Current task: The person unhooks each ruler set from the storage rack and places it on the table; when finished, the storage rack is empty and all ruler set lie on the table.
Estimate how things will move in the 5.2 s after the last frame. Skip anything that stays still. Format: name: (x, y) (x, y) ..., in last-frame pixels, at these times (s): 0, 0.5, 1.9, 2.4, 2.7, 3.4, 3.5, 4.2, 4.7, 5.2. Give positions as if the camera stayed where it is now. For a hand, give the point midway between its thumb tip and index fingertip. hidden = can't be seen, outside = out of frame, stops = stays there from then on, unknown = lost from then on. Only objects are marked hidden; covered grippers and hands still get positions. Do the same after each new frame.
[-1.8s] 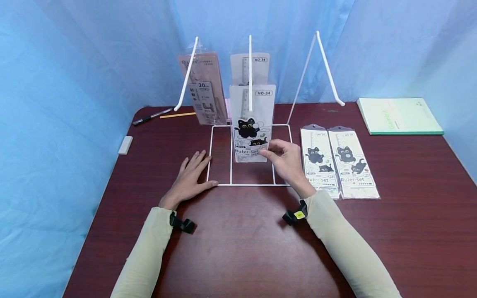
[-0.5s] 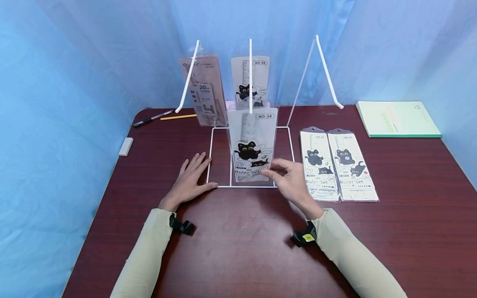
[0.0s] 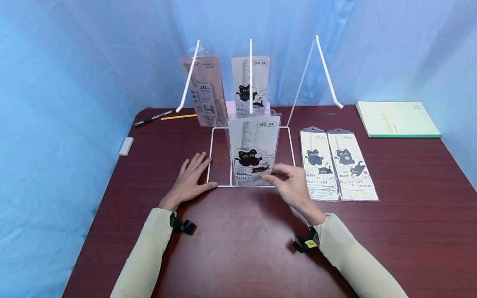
white ruler set with black cats: (253, 151) (254, 156) (306, 151) (331, 148) (346, 148) (381, 148) (383, 149) (392, 164) (388, 171) (384, 172)
right hand: (267, 174) (268, 180) (315, 179) (340, 174) (357, 172) (396, 165) (399, 165) (410, 171) (404, 179) (406, 182)

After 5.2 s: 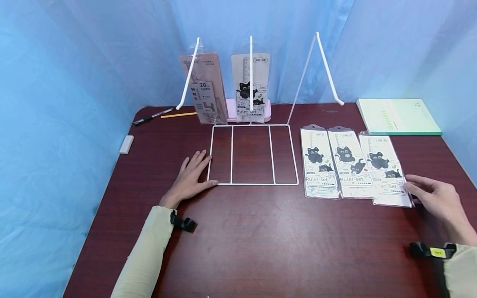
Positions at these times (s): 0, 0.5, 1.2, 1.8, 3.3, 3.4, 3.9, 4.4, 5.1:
right hand: (406, 180) (407, 182) (413, 180) (390, 155) (281, 119) (279, 116) (268, 111) (262, 110) (260, 117)

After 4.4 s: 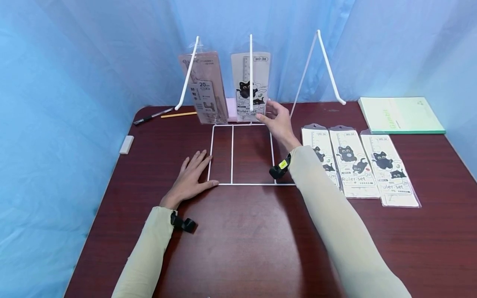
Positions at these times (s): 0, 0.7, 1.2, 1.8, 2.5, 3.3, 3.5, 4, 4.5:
white ruler set with black cats: (250, 87) (250, 91) (249, 95) (250, 102) (251, 111) (252, 123) (252, 127) (252, 135) (252, 139)
right hand: (263, 109) (260, 117) (260, 122) (261, 128) (262, 136) (265, 151) (267, 155) (267, 162) (267, 167)

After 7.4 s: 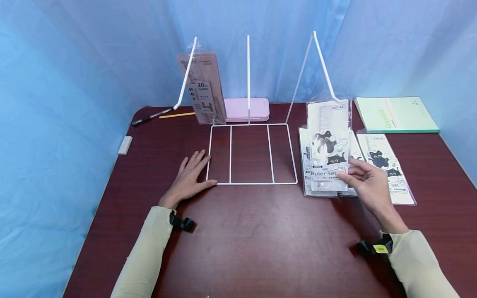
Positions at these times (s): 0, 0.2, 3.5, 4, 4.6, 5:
white ruler set with black cats: (329, 146) (344, 143) hidden (421, 170) stops
right hand: (342, 167) (357, 166) unknown

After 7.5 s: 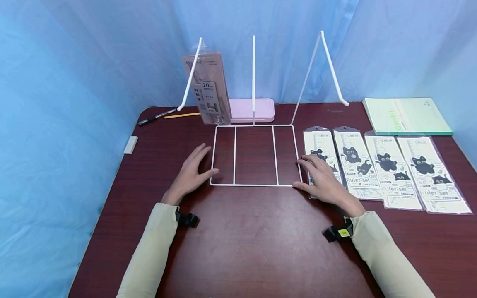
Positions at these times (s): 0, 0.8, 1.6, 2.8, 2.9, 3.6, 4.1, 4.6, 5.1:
pink ruler set: (209, 89) (209, 89) (209, 90) (208, 92) (208, 92) (205, 97) (204, 100) (202, 106) (200, 112)
left hand: (218, 157) (204, 118) (211, 115) (217, 118) (217, 118) (214, 124) (211, 127) (209, 131) (207, 136)

